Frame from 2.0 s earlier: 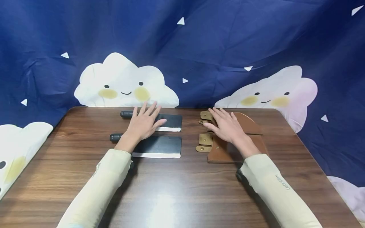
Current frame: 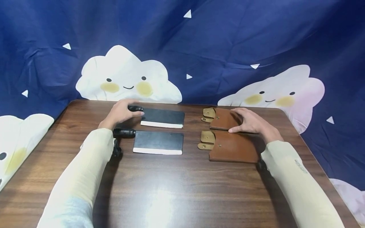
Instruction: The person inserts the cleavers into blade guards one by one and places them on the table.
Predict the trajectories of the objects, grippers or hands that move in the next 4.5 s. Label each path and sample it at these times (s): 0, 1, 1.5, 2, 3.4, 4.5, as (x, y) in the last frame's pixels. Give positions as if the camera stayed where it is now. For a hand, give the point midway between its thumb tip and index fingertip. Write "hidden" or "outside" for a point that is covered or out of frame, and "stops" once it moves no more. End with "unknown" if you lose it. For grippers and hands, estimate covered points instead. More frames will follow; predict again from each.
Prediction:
black-handled cleaver: (155, 117) (156, 117) (156, 117) (156, 117) (157, 113) (164, 112)
right hand: (234, 120) (231, 121) (231, 121) (232, 120) (230, 116) (226, 119)

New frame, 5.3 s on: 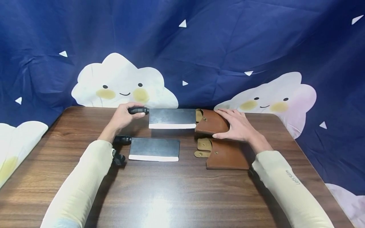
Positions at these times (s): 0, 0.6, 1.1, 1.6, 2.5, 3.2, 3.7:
curved brown leather blade guard: (220, 124) (218, 123) (218, 123) (216, 123) (212, 123) (208, 122) (207, 123)
right hand: (218, 123) (216, 123) (215, 123) (214, 123) (210, 123) (206, 123) (204, 123)

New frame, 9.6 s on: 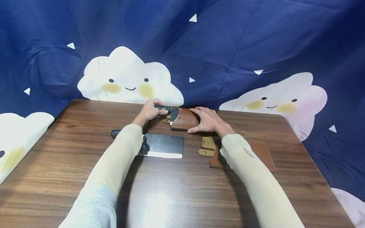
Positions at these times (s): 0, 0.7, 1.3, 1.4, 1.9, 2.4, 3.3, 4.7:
left hand: (170, 109) (170, 110) (170, 107) (170, 106) (166, 103) (161, 104) (149, 108) (136, 126)

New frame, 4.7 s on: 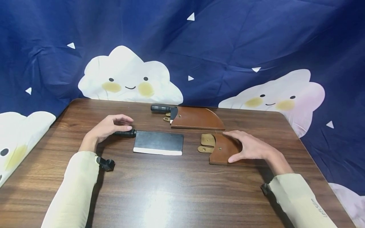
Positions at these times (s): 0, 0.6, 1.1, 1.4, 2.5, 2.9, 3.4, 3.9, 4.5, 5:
black-handled cleaver: (150, 142) (150, 142) (150, 142) (150, 141) (150, 139) (150, 137) (153, 130) (162, 126) stops
rectangular brown leather blade guard: (235, 149) (235, 149) (233, 148) (234, 144) (230, 142) (230, 140) (228, 137) (227, 135) stops
left hand: (136, 124) (138, 130) (138, 132) (138, 132) (136, 128) (135, 127) (137, 122) (145, 117) stops
right hand: (230, 146) (230, 151) (230, 148) (230, 144) (226, 140) (226, 139) (224, 136) (222, 133) stops

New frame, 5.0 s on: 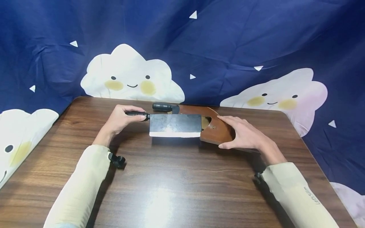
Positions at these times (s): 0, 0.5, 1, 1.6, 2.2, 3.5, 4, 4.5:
black-handled cleaver: (165, 125) (167, 125) (166, 126) (166, 125) (169, 125) (170, 125) (170, 125) (173, 125)
rectangular brown leather blade guard: (228, 132) (226, 132) (223, 131) (220, 131) (216, 131) (211, 130) (209, 130) (207, 130)
left hand: (149, 115) (152, 115) (151, 115) (151, 114) (154, 114) (156, 115) (158, 114) (162, 114)
right hand: (222, 131) (221, 131) (219, 131) (215, 131) (211, 131) (205, 129) (203, 129) (201, 129)

